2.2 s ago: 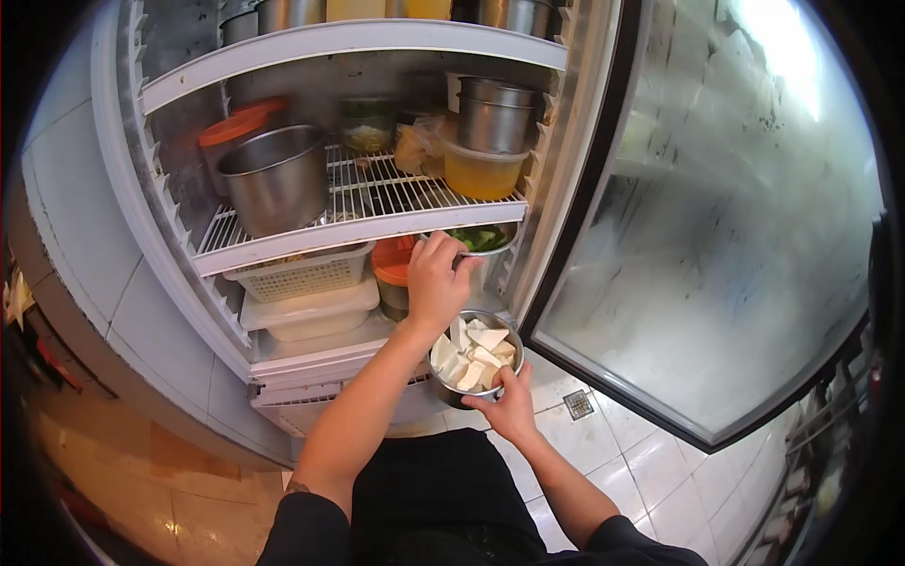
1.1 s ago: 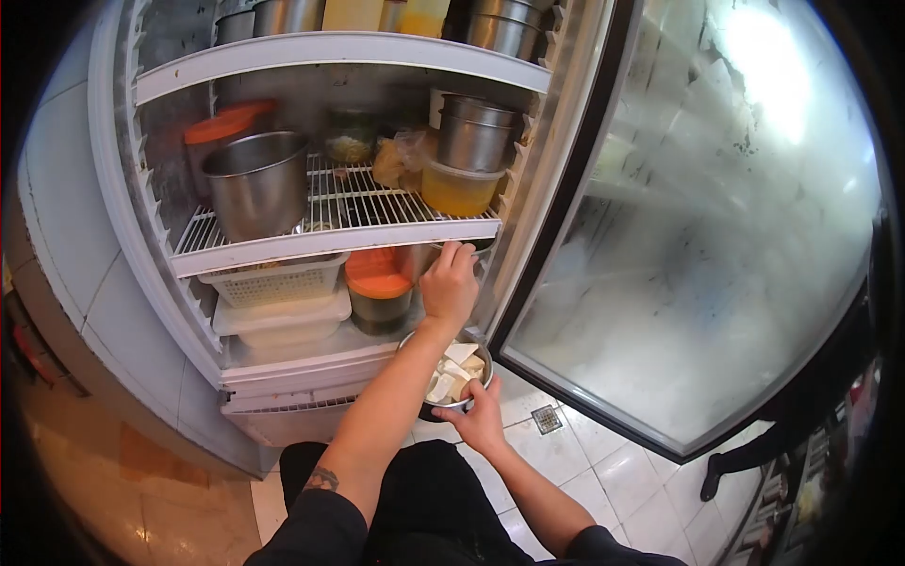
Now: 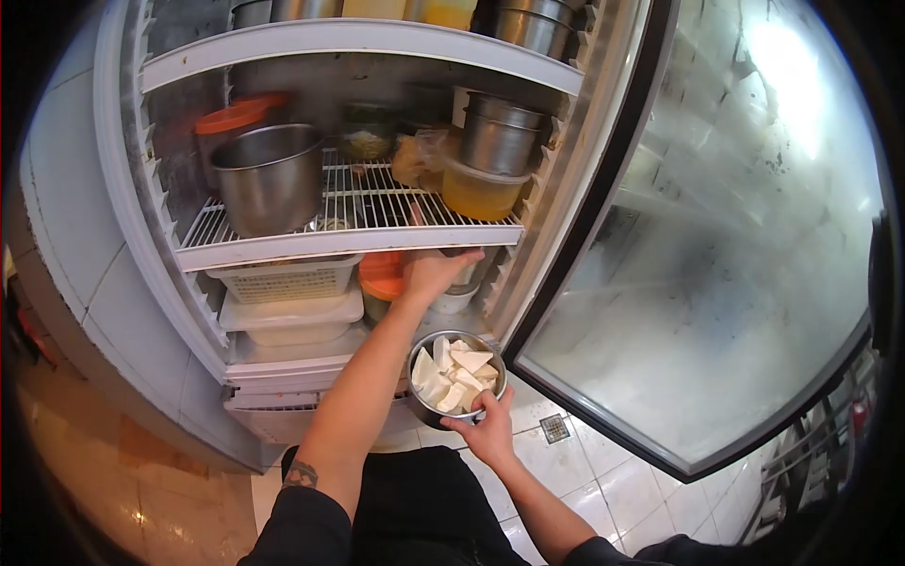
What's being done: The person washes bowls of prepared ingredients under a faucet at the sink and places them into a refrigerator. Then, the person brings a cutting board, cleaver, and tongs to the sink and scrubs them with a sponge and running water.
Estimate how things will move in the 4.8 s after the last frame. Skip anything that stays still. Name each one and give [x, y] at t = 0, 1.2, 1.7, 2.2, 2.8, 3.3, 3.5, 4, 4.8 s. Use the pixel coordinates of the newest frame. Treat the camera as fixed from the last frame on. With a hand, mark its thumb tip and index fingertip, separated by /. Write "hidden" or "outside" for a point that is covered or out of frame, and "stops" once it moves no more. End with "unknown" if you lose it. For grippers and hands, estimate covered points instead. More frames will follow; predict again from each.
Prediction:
steel pot of white slices: [457, 376] [456, 373] [459, 373] [456, 375] [461, 375] [467, 372] [467, 367] [412, 316] [404, 312]
steel pot of green vegetables: [455, 262] hidden hidden hidden hidden [390, 262] stops
container with orange lid: [382, 283] [382, 283] [382, 283] [411, 294] [438, 305] [365, 349] [345, 354] [348, 350] [320, 359]
small white tub: [455, 297] [455, 297] [455, 297] [455, 297] [455, 297] [455, 297] [455, 297] [455, 297] [449, 259]
left hand: [476, 248]/[407, 203] [420, 221]/[413, 188] [404, 301]/[391, 305] [393, 280]/[387, 289] [368, 307]/[365, 314] [303, 353]/[300, 361] [290, 359]/[288, 367] [301, 360]/[285, 358] [307, 361]/[290, 358]
right hand: [448, 417]/[480, 408] [450, 418]/[480, 407] [451, 417]/[482, 408] [449, 418]/[481, 407] [455, 417]/[484, 411] [464, 410]/[491, 400] [466, 403]/[495, 393] [415, 341]/[441, 326] [456, 263]/[459, 262]

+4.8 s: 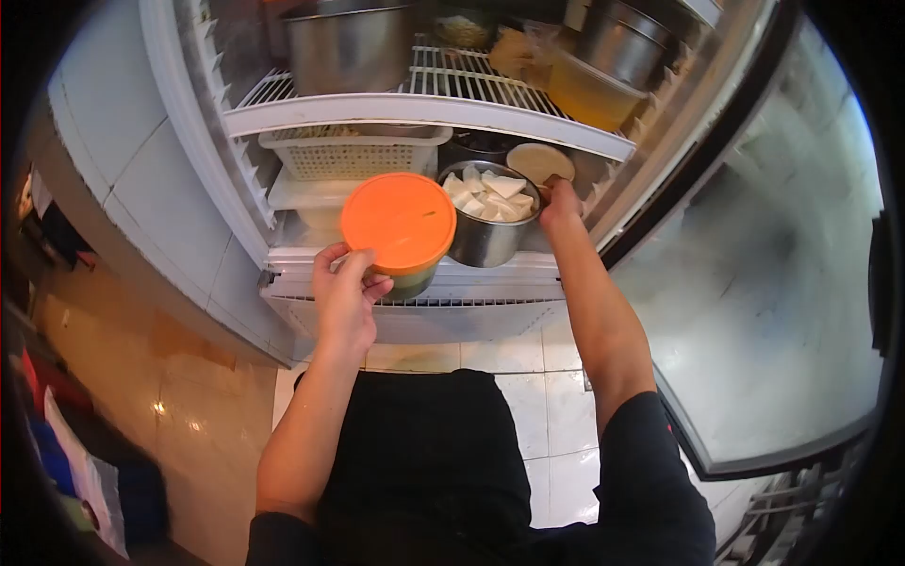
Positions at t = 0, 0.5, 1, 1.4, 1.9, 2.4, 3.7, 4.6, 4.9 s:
steel pot of white slices: [489, 208] [489, 208] [489, 208] [489, 208] [501, 205] [534, 189] [535, 184] [564, 245] [565, 264]
container with orange lid: [399, 229] [403, 228] [403, 227] [407, 227] [408, 229] [447, 225] [458, 220] [454, 218] [486, 191]
small white tub: [539, 167] [538, 168] [528, 129] [475, 124] stops
left hand: [368, 244]/[347, 240] [373, 243]/[353, 238] [372, 245]/[353, 239] [375, 244]/[356, 238] [376, 245]/[363, 239] [425, 230]/[402, 226] [477, 253]/[451, 231] [476, 247]/[455, 221] [492, 201]/[486, 181]
right hand: [547, 171]/[549, 172] [549, 134]/[558, 125] [551, 121]/[564, 115] [528, 121]/[528, 117] [496, 229]/[530, 216] [519, 212]/[551, 205] [526, 216]/[552, 206] [554, 284]/[585, 283] [553, 310]/[583, 308]

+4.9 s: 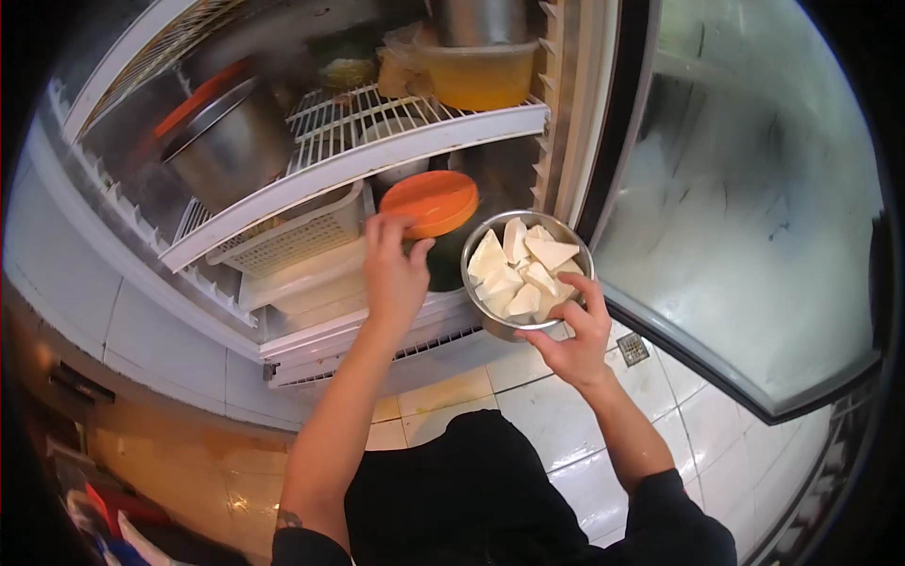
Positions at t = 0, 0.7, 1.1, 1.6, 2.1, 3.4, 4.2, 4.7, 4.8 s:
steel pot of white slices: [525, 272] [434, 245] [417, 231] [419, 227] [421, 219] stops
container with orange lid: [433, 219] [483, 170] [483, 170] [483, 170] [483, 170] [483, 170] hidden hidden hidden
large steel pot: [226, 143] [226, 143] [226, 143] [226, 143] [226, 143] [226, 143] [232, 148] [286, 148] [289, 154]
left hand: [422, 236]/[405, 220] [383, 249]/[382, 234] [413, 270]/[376, 235] [409, 263]/[373, 231] [353, 336]/[339, 317] [235, 281]/[225, 274] [207, 129]/[204, 151] [256, 121]/[267, 124] [250, 131]/[270, 119]
right hand: [525, 327]/[558, 314] [435, 273]/[462, 255] [425, 256]/[444, 234] [428, 256]/[445, 233] [492, 275]/[500, 247] [489, 287]/[498, 256] outside unknown

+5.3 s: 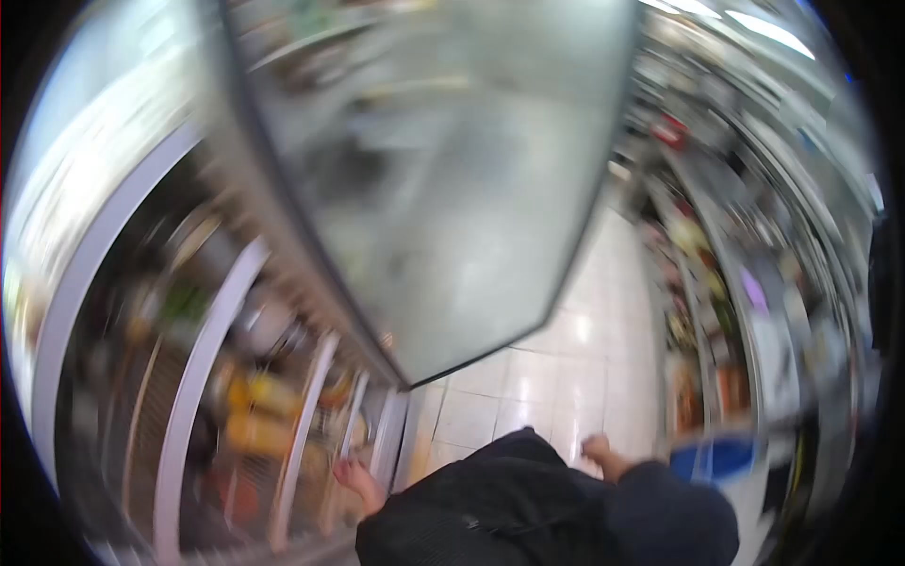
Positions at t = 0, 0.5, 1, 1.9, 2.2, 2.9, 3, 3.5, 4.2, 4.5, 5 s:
left hand: [350, 456]/[342, 455] [429, 408]/[425, 410] [530, 362]/[530, 362] [602, 292]/[601, 294] [645, 270]/[643, 271] [604, 299]/[600, 303] [600, 321]/[596, 325] [606, 355]/[602, 359] [616, 266]/[613, 269] [641, 250]/[638, 253] [755, 321]/[755, 320]
right hand: [582, 445]/[583, 447] [606, 447]/[612, 449] [631, 444]/[631, 449] [697, 383]/[696, 386] [714, 346]/[712, 352] [749, 287]/[755, 294] [749, 287]/[754, 291] [742, 283]/[747, 279] [741, 285]/[750, 287] [757, 290]/[759, 291] [779, 408]/[776, 421]

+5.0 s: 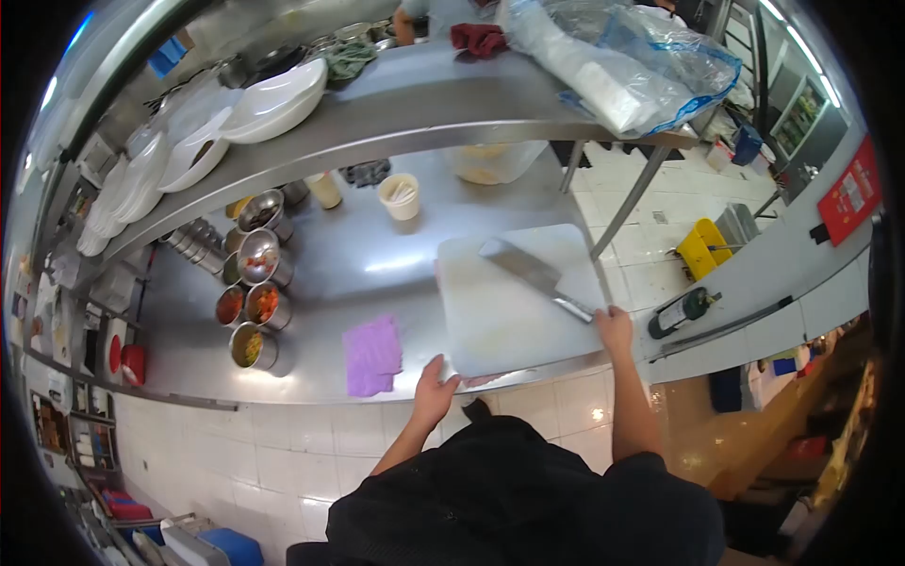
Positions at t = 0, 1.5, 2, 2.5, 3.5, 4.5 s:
white cutting board: [519, 299] [500, 291] [339, 435] outside hidden hidden
steel cleaver: [530, 275] [510, 266] [324, 414] outside hidden hidden
left hand: [455, 374]/[440, 356] [430, 339]/[433, 359] [330, 511]/[352, 516] outside unknown
right hand: [600, 307]/[612, 305] [595, 269]/[585, 285] [383, 359]/[389, 362] [262, 536]/[283, 529] unknown

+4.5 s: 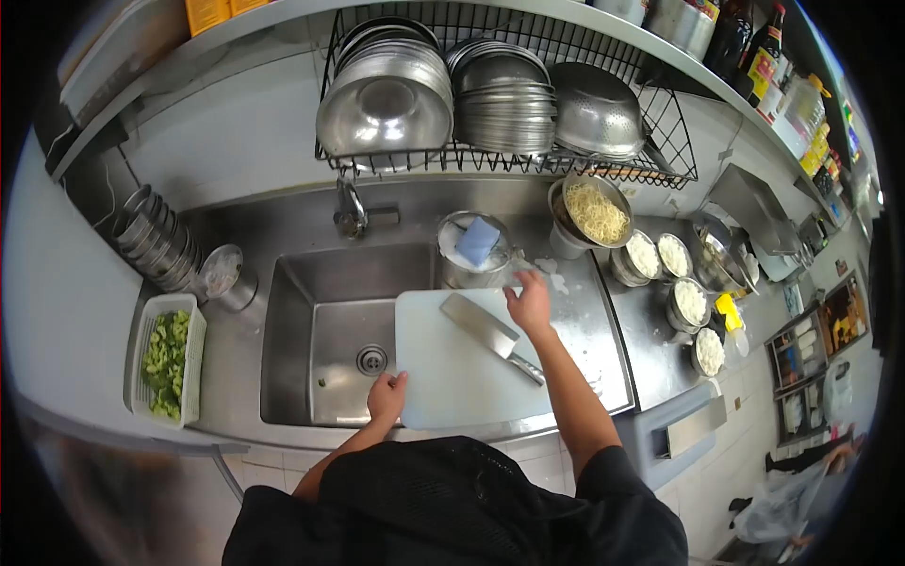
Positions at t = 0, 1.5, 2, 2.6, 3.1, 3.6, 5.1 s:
blue sponge: [478, 241] [426, 345] [450, 318] [433, 346] [428, 367] [450, 355] hidden
metal tongs: hidden [417, 367] [429, 355] [415, 372] [425, 354] [430, 357] [389, 282]
left hand: [404, 369]/[394, 381] [421, 377]/[421, 362] [413, 378]/[414, 367] [411, 381]/[408, 372] [409, 383]/[401, 379] [413, 385]/[406, 377] [384, 299]/[378, 297]
right hand: [508, 286]/[516, 272] [437, 348]/[425, 330] [456, 324]/[449, 315] [430, 362]/[423, 347] [434, 372]/[427, 360] [440, 372]/[434, 360] [386, 275]/[397, 259]

